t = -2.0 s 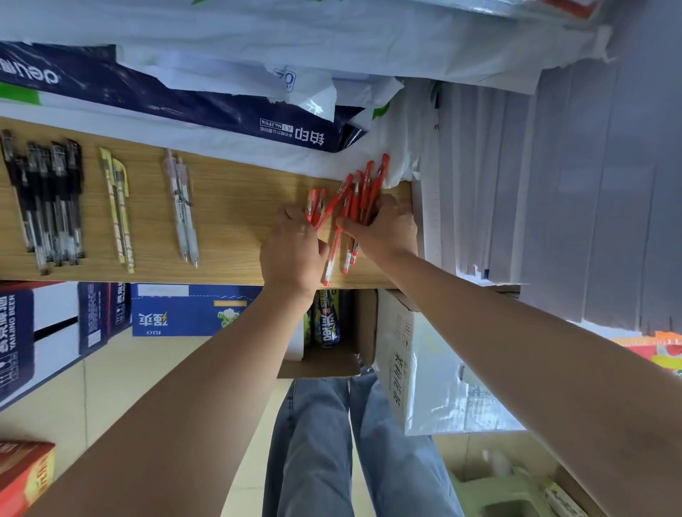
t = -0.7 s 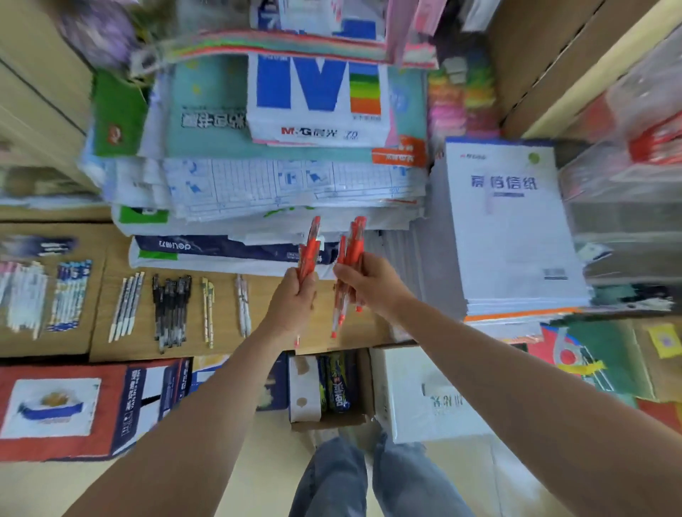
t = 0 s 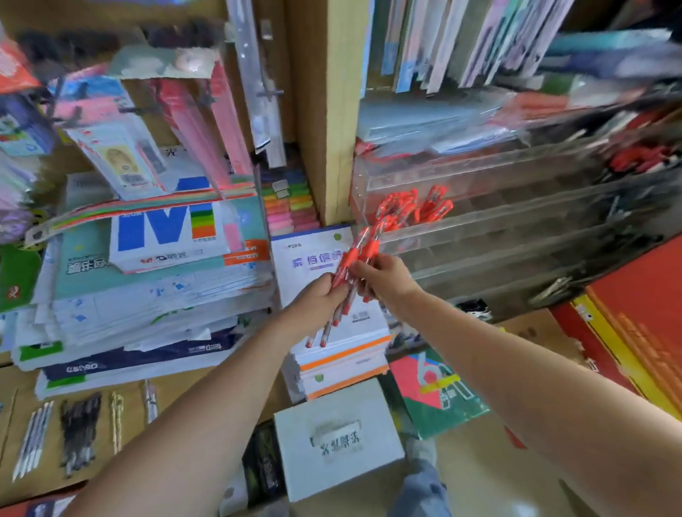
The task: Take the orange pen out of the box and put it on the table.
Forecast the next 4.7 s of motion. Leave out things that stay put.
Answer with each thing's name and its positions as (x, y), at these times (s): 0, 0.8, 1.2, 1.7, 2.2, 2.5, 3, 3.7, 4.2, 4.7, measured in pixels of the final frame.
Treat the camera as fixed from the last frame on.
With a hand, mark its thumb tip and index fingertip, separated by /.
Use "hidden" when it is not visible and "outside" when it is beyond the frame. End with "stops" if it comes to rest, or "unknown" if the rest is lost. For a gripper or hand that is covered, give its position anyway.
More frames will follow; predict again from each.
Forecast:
bunch of orange-red pens: (360, 267) (483, 200) (473, 200) (457, 186) (440, 189) (442, 194) (435, 199) stops
bunch of orange-red pens: (339, 282) (407, 228) (401, 225) (388, 222) (386, 219) (386, 220) (388, 221) (432, 234) (460, 188) (456, 190)
left hand: (347, 282)/(348, 292) (421, 227)/(417, 228) (414, 227)/(410, 229) (397, 224)/(396, 229) (394, 222)/(394, 227) (393, 223)/(393, 229) (398, 223)/(397, 228) (440, 244)/(440, 245) (396, 221)/(395, 218) (389, 219)/(388, 213)
right hand: (351, 267)/(355, 275) (477, 189)/(465, 207) (468, 194)/(459, 205) (437, 188)/(438, 193) (421, 192)/(425, 204) (422, 200)/(432, 200) (433, 203)/(444, 187) (440, 215)/(443, 215) (465, 173)/(468, 179) (458, 172)/(462, 177)

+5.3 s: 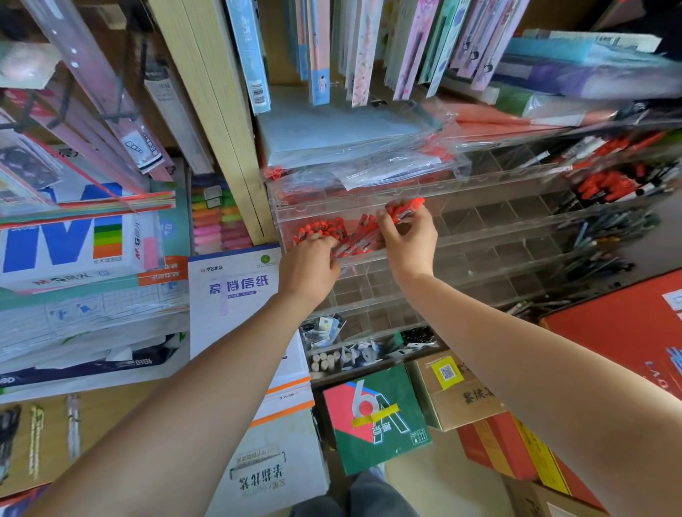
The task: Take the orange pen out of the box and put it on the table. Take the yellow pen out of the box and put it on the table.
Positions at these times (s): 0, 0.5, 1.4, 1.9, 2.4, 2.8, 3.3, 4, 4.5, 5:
bunch of orange-red pens: (384, 223) (372, 228) (361, 232) (357, 233) (355, 236) (350, 236) stops
left hand: (334, 254)/(338, 243) (334, 255)/(337, 236) (351, 232)/(346, 222) (348, 237)/(341, 228) (348, 232)/(346, 221) (335, 247)/(336, 232) (326, 258)/(296, 222) (271, 273)/(275, 265) (59, 424)/(67, 424) (2, 477)/(12, 471)
right hand: (381, 209)/(387, 213) (347, 231)/(358, 221) (360, 244)/(372, 221) (361, 239)/(367, 221) (360, 233)/(362, 224) (366, 231)/(367, 221) (356, 249)/(368, 215) (313, 265)/(310, 266) (74, 405)/(66, 412) (43, 446)/(47, 447)

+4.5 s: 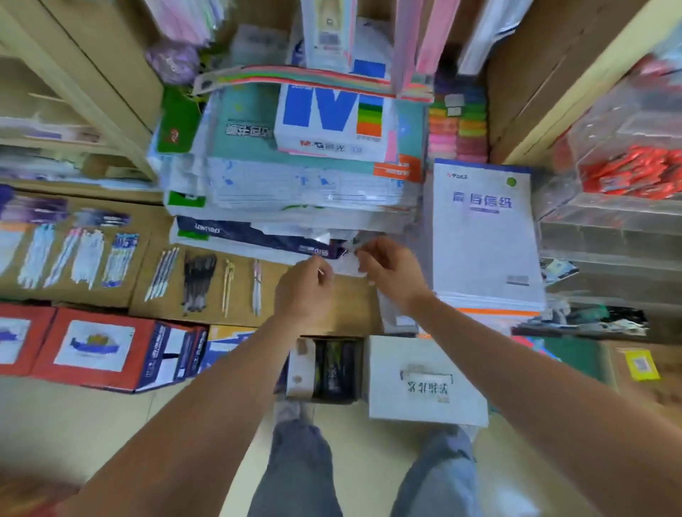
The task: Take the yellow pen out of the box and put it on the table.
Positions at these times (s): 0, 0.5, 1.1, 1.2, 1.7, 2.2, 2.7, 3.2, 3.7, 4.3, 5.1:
pair of yellow pens: (228, 287) (228, 287) (231, 275) (234, 276) (244, 283) (280, 245) (454, 220) (670, 203) outside outside outside
bunch of pale pink and white pens: (257, 287) (257, 287) (260, 284) (261, 285) (279, 292) (308, 255) (515, 226) outside outside outside outside
left hand: (326, 271)/(327, 274) (222, 304)/(225, 303) (227, 292)/(222, 279) (233, 291)/(224, 281) (239, 287)/(237, 287) (279, 253)/(282, 263) (466, 244)/(458, 252) (654, 220)/(652, 244) outside outside outside
right hand: (362, 257)/(360, 260) (260, 290)/(262, 293) (255, 286)/(273, 281) (257, 291)/(274, 281) (275, 291)/(281, 292) (300, 255)/(303, 261) (493, 224)/(495, 231) outside outside outside outside

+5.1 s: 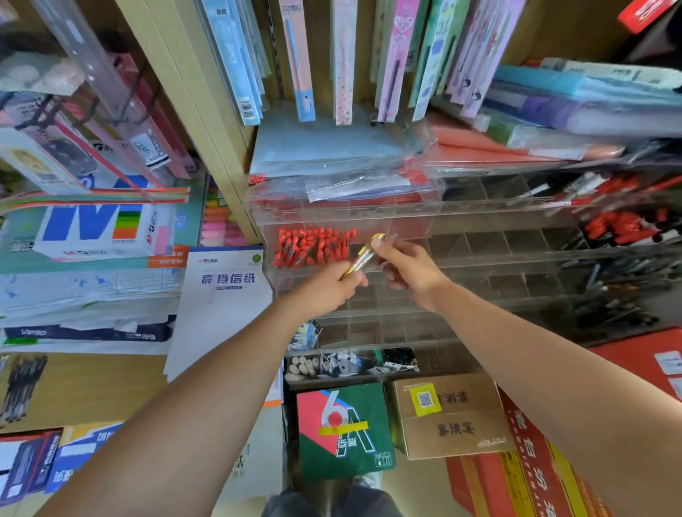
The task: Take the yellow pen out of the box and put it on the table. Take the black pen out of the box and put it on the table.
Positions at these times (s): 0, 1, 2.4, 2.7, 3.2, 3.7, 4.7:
pair of yellow pens: (362, 258) (420, 254) hidden hidden hidden hidden hidden
bunch of black pens: (30, 387) (30, 387) (30, 387) (30, 387) (30, 387) (32, 382) (49, 375)
bunch of black pens: (15, 389) (15, 389) (15, 389) (15, 389) (15, 389) (16, 382) (24, 377)
left hand: (362, 272)/(367, 285) (389, 286)/(388, 248) outside outside outside (13, 396)/(5, 386) (16, 384)/(13, 390)
right hand: (371, 245)/(374, 256) (419, 242)/(422, 250) outside outside outside/(6, 400) (24, 386)/(50, 377) (44, 382)/(55, 380)

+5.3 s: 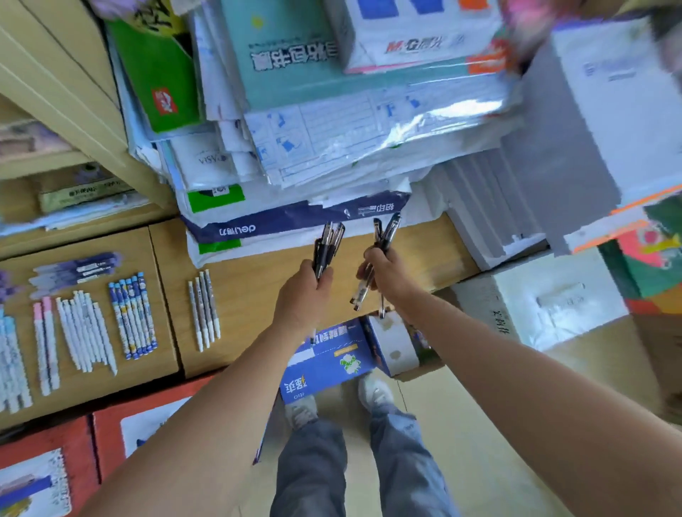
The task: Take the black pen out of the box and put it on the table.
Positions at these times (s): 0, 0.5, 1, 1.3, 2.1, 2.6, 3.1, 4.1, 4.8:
bunch of black pens: (375, 261) outside outside outside outside outside outside outside outside
bunch of black pens: (323, 261) (599, 259) outside outside outside outside outside outside outside
left hand: (333, 265)/(324, 276) (606, 261)/(585, 282) outside outside outside outside outside outside outside
right hand: (369, 255)/(367, 260) (650, 257)/(645, 283) outside outside outside outside outside outside outside

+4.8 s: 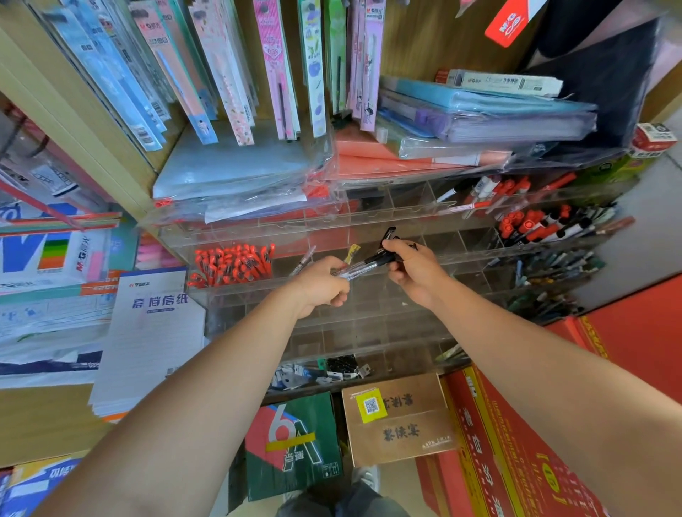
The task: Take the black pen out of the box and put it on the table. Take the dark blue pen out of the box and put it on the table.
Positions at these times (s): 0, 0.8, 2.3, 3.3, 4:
bunch of black pens: (373, 262) (419, 225) (384, 243) hidden hidden
left hand: (345, 290)/(346, 268) (349, 282)/(343, 257) (313, 277)/(321, 267) outside outside
right hand: (381, 246)/(387, 249) (426, 210)/(434, 217) (345, 255)/(344, 258) outside outside

